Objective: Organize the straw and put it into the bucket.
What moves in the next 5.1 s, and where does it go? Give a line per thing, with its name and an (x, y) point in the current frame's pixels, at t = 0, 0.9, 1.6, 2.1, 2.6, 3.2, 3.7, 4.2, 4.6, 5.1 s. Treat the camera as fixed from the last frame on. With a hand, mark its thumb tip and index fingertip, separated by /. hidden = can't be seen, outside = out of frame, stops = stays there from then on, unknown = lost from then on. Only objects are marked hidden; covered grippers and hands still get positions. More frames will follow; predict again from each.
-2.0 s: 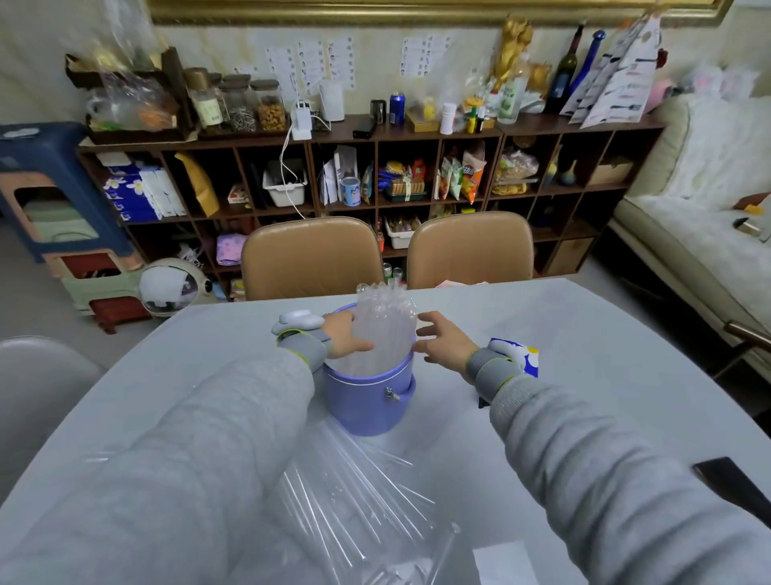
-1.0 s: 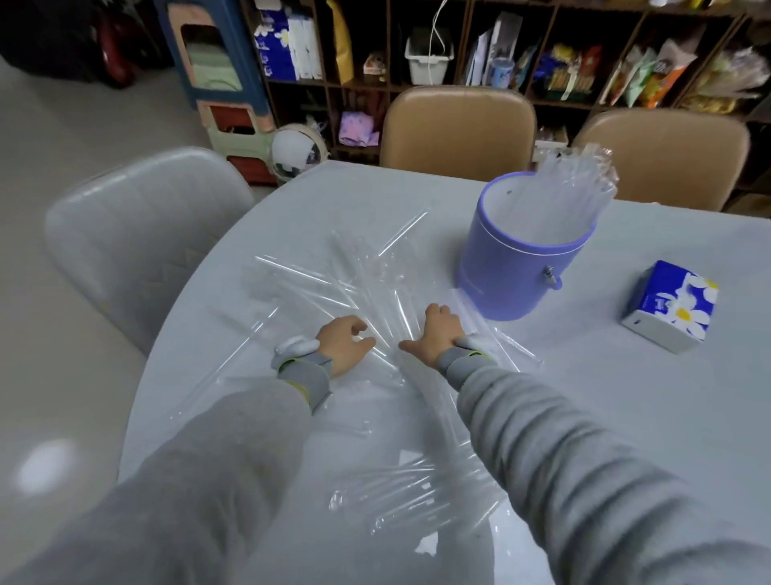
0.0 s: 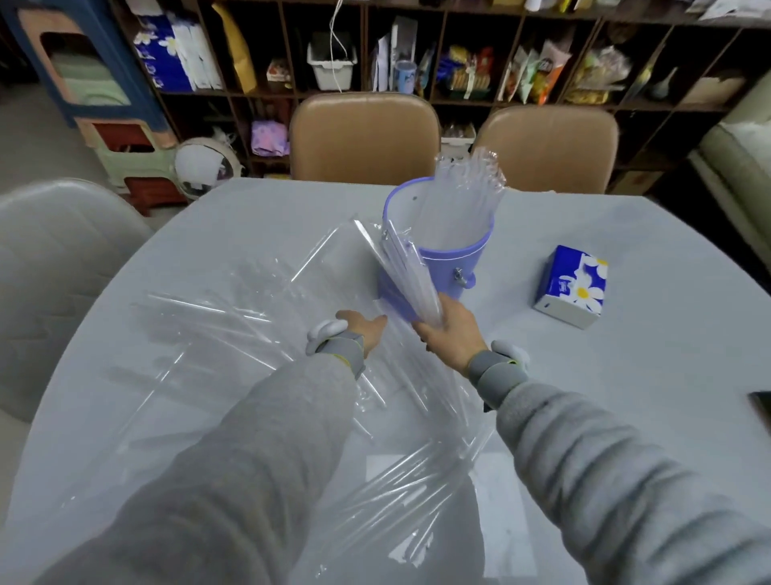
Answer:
bundle of clear wrapped straws: (428, 314) (427, 316) (633, 229) outside (678, 368) (669, 361) (698, 328) (657, 73) (554, 99) (497, 163)
bundle of clear wrapped straws: (379, 344) (350, 313) (495, 321) (609, 289) (597, 327) (609, 340) (586, 285) (460, 65) (426, 87) (418, 152)
left hand: (388, 313)/(348, 328) (375, 332)/(365, 320) (488, 376)/(482, 347) (628, 332)/(628, 324) (626, 359)/(607, 348) (637, 356)/(630, 344) (612, 304)/(607, 298) (510, 33)/(478, 38) (463, 57)/(446, 61) (444, 149)/(430, 150)
right hand: (413, 324)/(419, 312) (400, 327)/(408, 325) (594, 249)/(602, 239) (712, 324)/(750, 323) (638, 366)/(655, 362) (635, 364)/(645, 366) (657, 331)/(659, 328) (634, 64)/(642, 58) (528, 93)/(543, 83) (464, 161)/(481, 162)

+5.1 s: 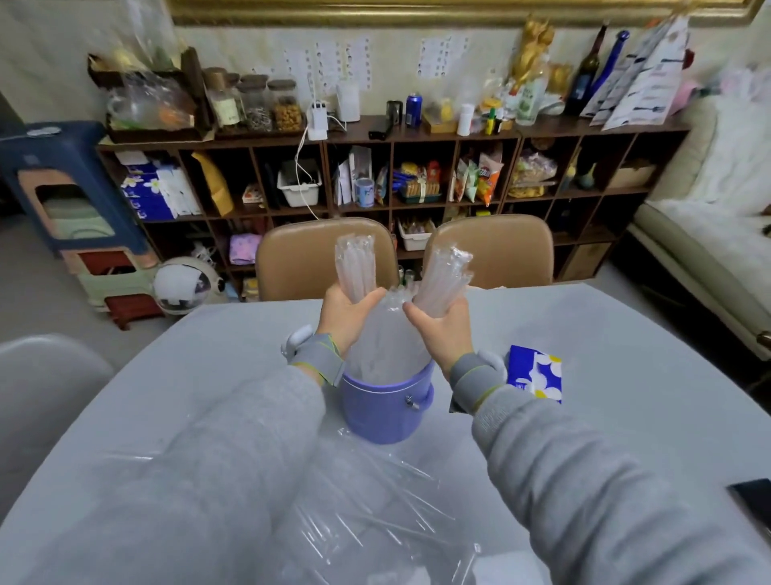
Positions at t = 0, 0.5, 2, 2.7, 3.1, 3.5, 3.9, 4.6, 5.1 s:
bundle of clear wrapped straws: (431, 299) (414, 330) hidden hidden hidden hidden hidden hidden hidden
bundle of clear wrapped straws: (360, 296) (373, 326) hidden hidden hidden hidden hidden hidden hidden
bundle of clear wrapped straws: hidden hidden hidden hidden hidden hidden (170, 540) (203, 534) (196, 549)
left hand: (383, 291)/(373, 290) (388, 341)/(373, 324) (418, 367)/(397, 349) (385, 361)/(363, 344) (302, 446)/(296, 436) (221, 522)/(204, 509) (180, 538)/(176, 504) (194, 562)/(226, 513) (195, 560)/(199, 547)
right hand: (400, 303)/(419, 297) (384, 361)/(408, 316) (413, 374)/(418, 322) (421, 383)/(435, 345) (385, 479)/(391, 462) (296, 505)/(308, 471) (246, 511)/(282, 452) (276, 505)/(290, 483) (282, 487)/(285, 486)

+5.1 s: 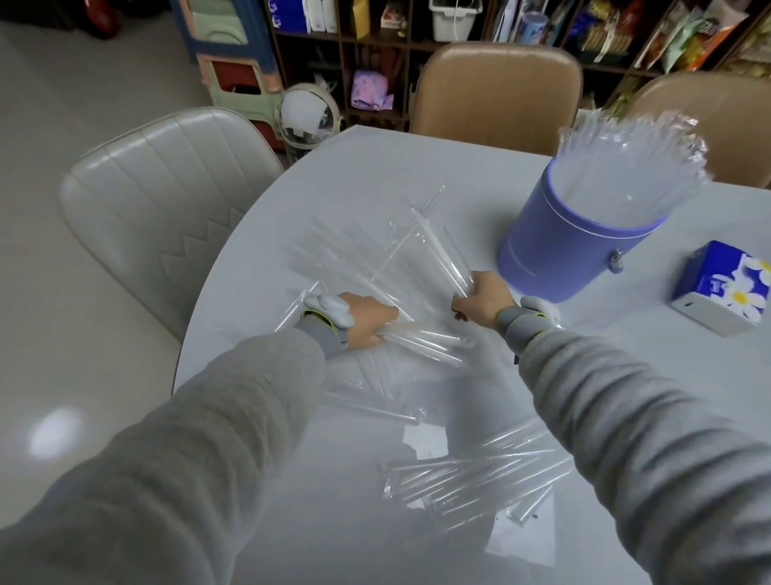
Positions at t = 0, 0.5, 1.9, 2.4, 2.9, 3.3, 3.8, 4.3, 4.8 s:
bundle of clear wrapped straws: (464, 289) (479, 289) outside outside outside outside outside (760, 100) (650, 178)
bundle of clear wrapped straws: (379, 328) (370, 330) outside outside outside outside (721, 74) (588, 64) (665, 45)
left hand: (378, 336)/(378, 328) (365, 340)/(382, 331) outside outside outside outside outside outside/(625, 16) outside/(701, 24)
right hand: (455, 303)/(459, 303) (465, 300)/(471, 303) outside outside outside outside outside outside (613, 188)/(657, 166)

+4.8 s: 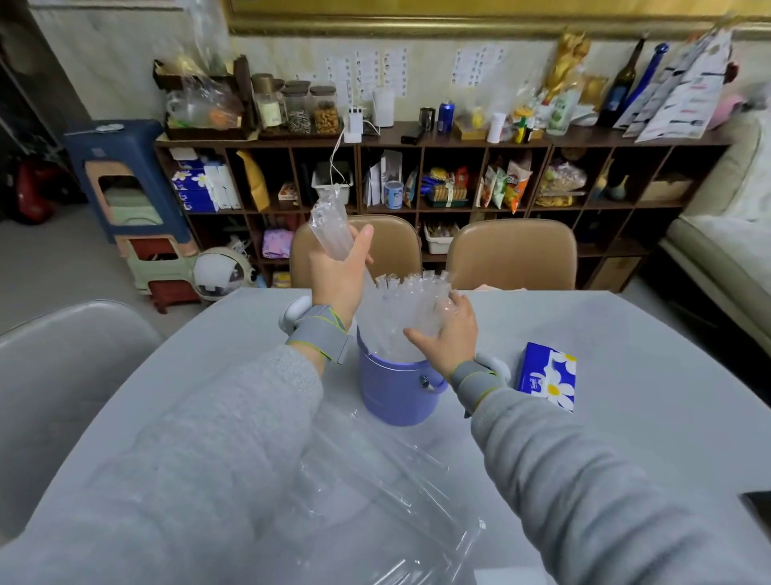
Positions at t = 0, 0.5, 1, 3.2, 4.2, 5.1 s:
bundle of clear wrapped straws: (349, 259) (357, 283) (384, 300) hidden hidden hidden
bundle of clear wrapped straws: hidden hidden hidden hidden (368, 453) (347, 447)
large bunch of clear wrapped straws: (398, 317) (403, 318) (413, 314) (421, 311) (411, 312) (411, 312)
left hand: (367, 226)/(365, 246) (377, 260)/(376, 274) (403, 289)/(381, 282) (398, 305)/(400, 306) (308, 464)/(287, 444) (258, 444)/(235, 441)
right hand: (400, 329)/(435, 305) (409, 318)/(405, 289) (431, 304)/(435, 283) (432, 349)/(453, 294) (362, 459)/(385, 419) (339, 454)/(348, 442)

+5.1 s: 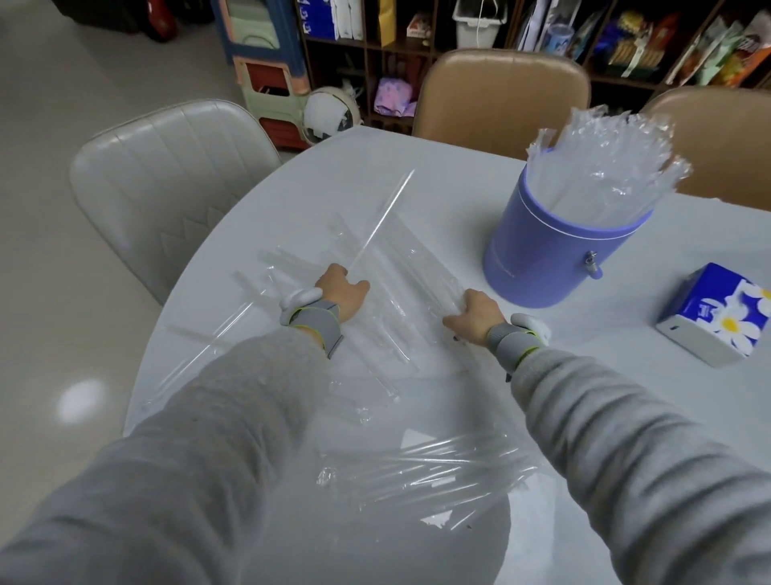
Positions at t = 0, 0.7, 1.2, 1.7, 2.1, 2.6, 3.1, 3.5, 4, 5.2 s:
bundle of clear wrapped straws: (455, 314) (474, 303) (459, 315) (471, 286) (482, 285) (475, 306) (468, 311) (476, 291) (518, 282) (574, 291)
bundle of clear wrapped straws: (349, 308) (349, 308) (349, 308) (349, 308) (349, 308) (349, 308) (373, 307) (392, 318) (386, 189) (443, 282)
left hand: (369, 282)/(345, 275) (369, 260)/(350, 250) (359, 119)/(363, 112) (432, 116)/(432, 152) (465, 183)/(462, 208) (365, 267)/(393, 244) (354, 306)/(385, 291) (396, 329)/(401, 318) (421, 196)/(410, 198) (464, 283)/(452, 272)
right hand: (446, 317)/(457, 310) (463, 313)/(461, 299) (447, 345)/(457, 337) (460, 297)/(463, 288) (454, 294)/(453, 281) (450, 301)/(458, 300) (445, 309)/(449, 305) (454, 290)/(458, 287) (497, 280)/(501, 277) (528, 295)/(551, 284)

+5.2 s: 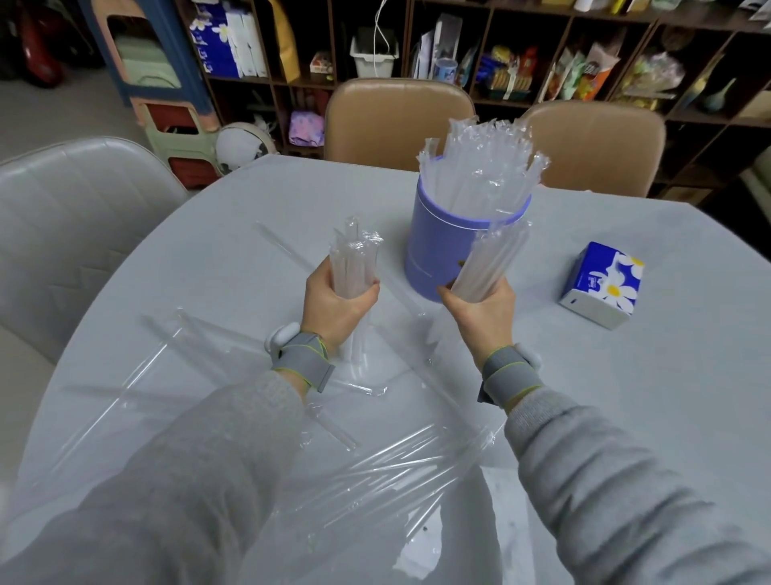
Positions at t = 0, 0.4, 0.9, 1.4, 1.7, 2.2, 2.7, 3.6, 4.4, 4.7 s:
bundle of clear wrapped straws: (478, 277) (469, 271) (548, 158) (544, 100) (556, 97) (528, 185) hidden hidden hidden hidden
bundle of clear wrapped straws: (353, 283) (368, 276) (366, 140) (397, 133) (441, 175) (417, 217) (411, 192) (353, 33) (444, 137) (458, 172)
large bunch of clear wrapped straws: (479, 171) (479, 171) (479, 171) (479, 171) (479, 171) (479, 171) (479, 171) (487, 182) stops
left hand: (378, 284)/(366, 276) (393, 279)/(381, 273) (397, 164)/(389, 166) (415, 161)/(408, 160) (445, 198)/(439, 198) (451, 211)/(454, 208) (448, 181)/(447, 177) (380, 18)/(374, 29) (470, 151)/(466, 157) (492, 206)/(459, 192)
right hand: (440, 287)/(459, 275) (441, 275)/(457, 265) (510, 168)/(510, 175) (534, 63)/(538, 74) (533, 76)/(538, 78) (497, 187)/(515, 183) (491, 172)/(534, 90) (455, 217)/(448, 209) (489, 175)/(476, 187) (504, 166)/(496, 144)

